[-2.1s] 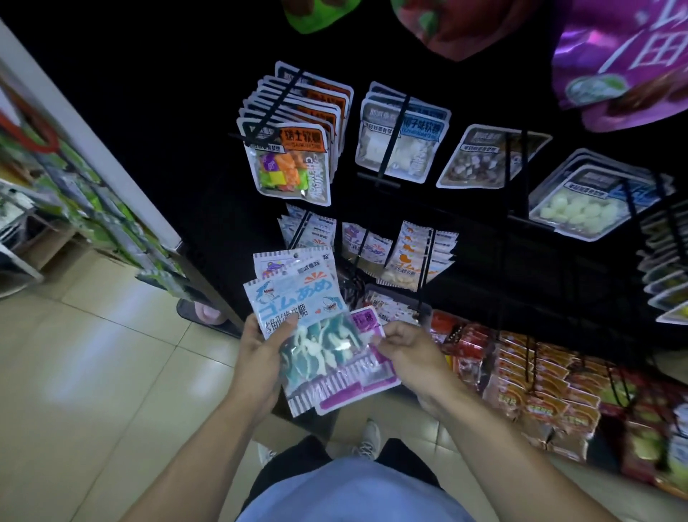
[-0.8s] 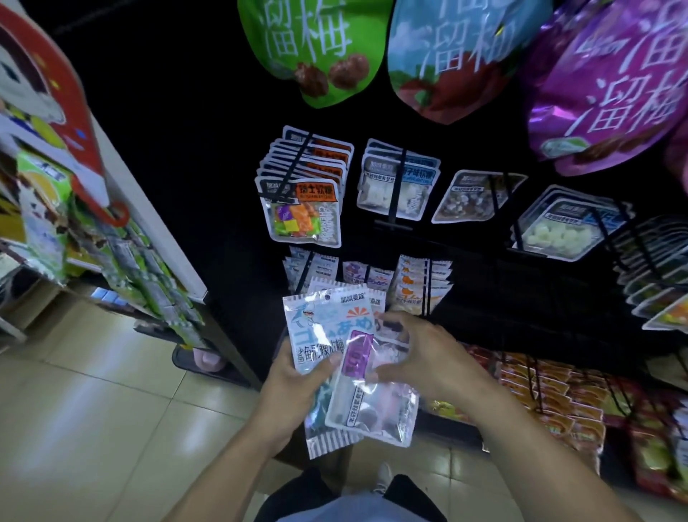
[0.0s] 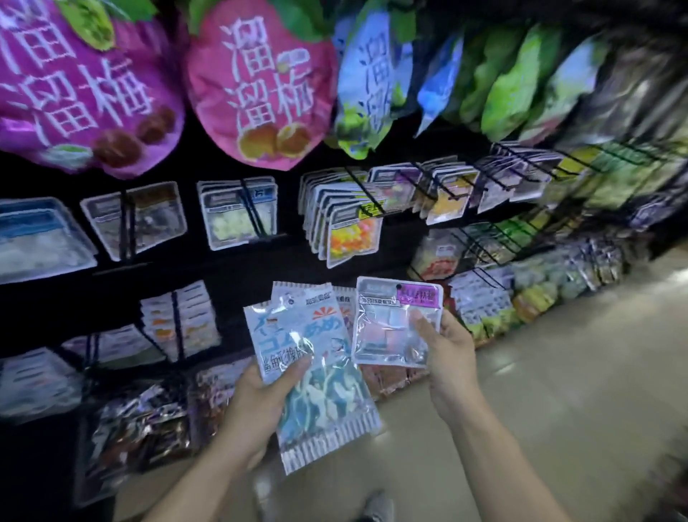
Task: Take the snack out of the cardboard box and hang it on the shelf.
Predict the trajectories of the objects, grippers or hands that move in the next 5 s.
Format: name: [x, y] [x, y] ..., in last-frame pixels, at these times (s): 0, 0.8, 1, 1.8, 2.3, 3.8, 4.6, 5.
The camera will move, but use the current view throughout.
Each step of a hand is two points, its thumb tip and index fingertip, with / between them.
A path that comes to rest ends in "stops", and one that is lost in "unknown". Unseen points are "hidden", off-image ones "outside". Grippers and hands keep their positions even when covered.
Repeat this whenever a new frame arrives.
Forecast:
purple-labeled square candy pack: [397, 322] [540, 235] [537, 217] [541, 206] [536, 203] hidden hidden hidden
light blue shark gummy bag: [312, 377] [514, 269] [521, 256] [546, 267] [554, 265] [407, 509] [28, 486] outside
purple and white bear gummy bag: [335, 298] [490, 228] [499, 220] [496, 236] [504, 234] outside outside outside
left hand: [309, 367]/[307, 354] [497, 272]/[476, 266] [501, 258]/[477, 252] [519, 274]/[491, 275] [528, 272]/[499, 274] outside outside outside
right hand: [411, 314]/[405, 314] [565, 220]/[560, 222] [564, 194]/[551, 211] [555, 187]/[565, 203] [552, 183]/[550, 200] [357, 455]/[352, 452] [29, 444]/[59, 424] [8, 441]/[40, 418]

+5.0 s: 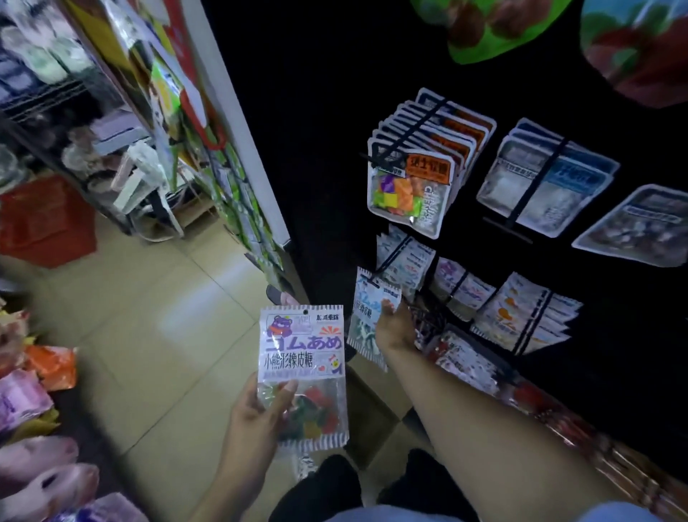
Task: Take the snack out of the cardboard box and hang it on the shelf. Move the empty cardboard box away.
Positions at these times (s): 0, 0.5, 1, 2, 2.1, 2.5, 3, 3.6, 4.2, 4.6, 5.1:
light blue shark gummy bag: [373, 316] [371, 302] [374, 302] [393, 273] stops
purple and white bear gummy bag: [303, 377] [294, 352] [301, 344] [338, 344] [355, 353] [398, 394] [431, 367] [436, 338] [463, 289] [456, 287] [456, 287]
left hand: [295, 385]/[294, 371] [281, 354]/[285, 340] [288, 346]/[292, 335] [326, 338]/[329, 335] [335, 335]/[341, 345] [383, 372]/[384, 382] [416, 376]/[418, 360] [416, 349]/[422, 312] [425, 330]/[429, 288] [397, 363]/[392, 332] [338, 452]/[329, 438]
right hand: [387, 298]/[400, 295] [387, 289]/[402, 286] [386, 292]/[405, 287] [377, 334]/[362, 338] [400, 343]/[379, 346] [421, 378]/[419, 375] [451, 339]/[474, 340] [457, 319]/[469, 322] [477, 293]/[494, 288] [471, 301]/[477, 280] [368, 422]/[364, 403]

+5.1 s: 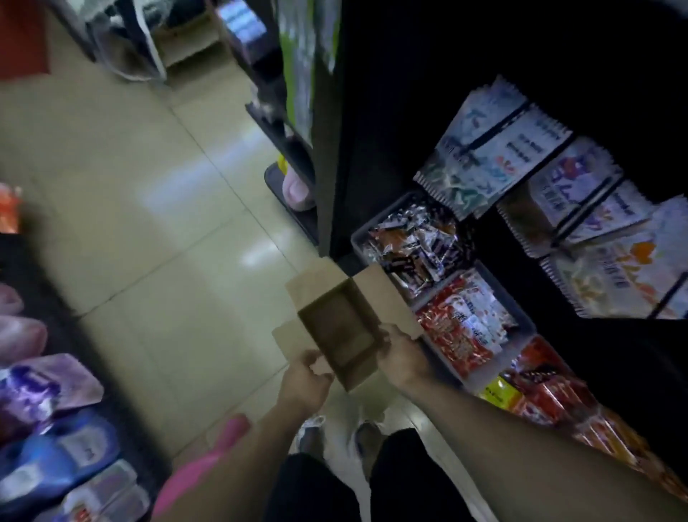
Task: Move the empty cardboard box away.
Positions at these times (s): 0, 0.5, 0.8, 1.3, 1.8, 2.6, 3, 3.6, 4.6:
open brown cardboard box: [345, 332] [341, 336] [318, 342] [116, 300] outside outside outside outside outside
left hand: [331, 376]/[322, 356] [339, 382]/[314, 370] [305, 381]/[292, 358] [76, 379]/[64, 349] outside outside outside outside outside
right hand: [377, 350]/[374, 327] [378, 332]/[378, 303] [357, 339]/[354, 316] [180, 278]/[179, 250] outside outside outside outside outside

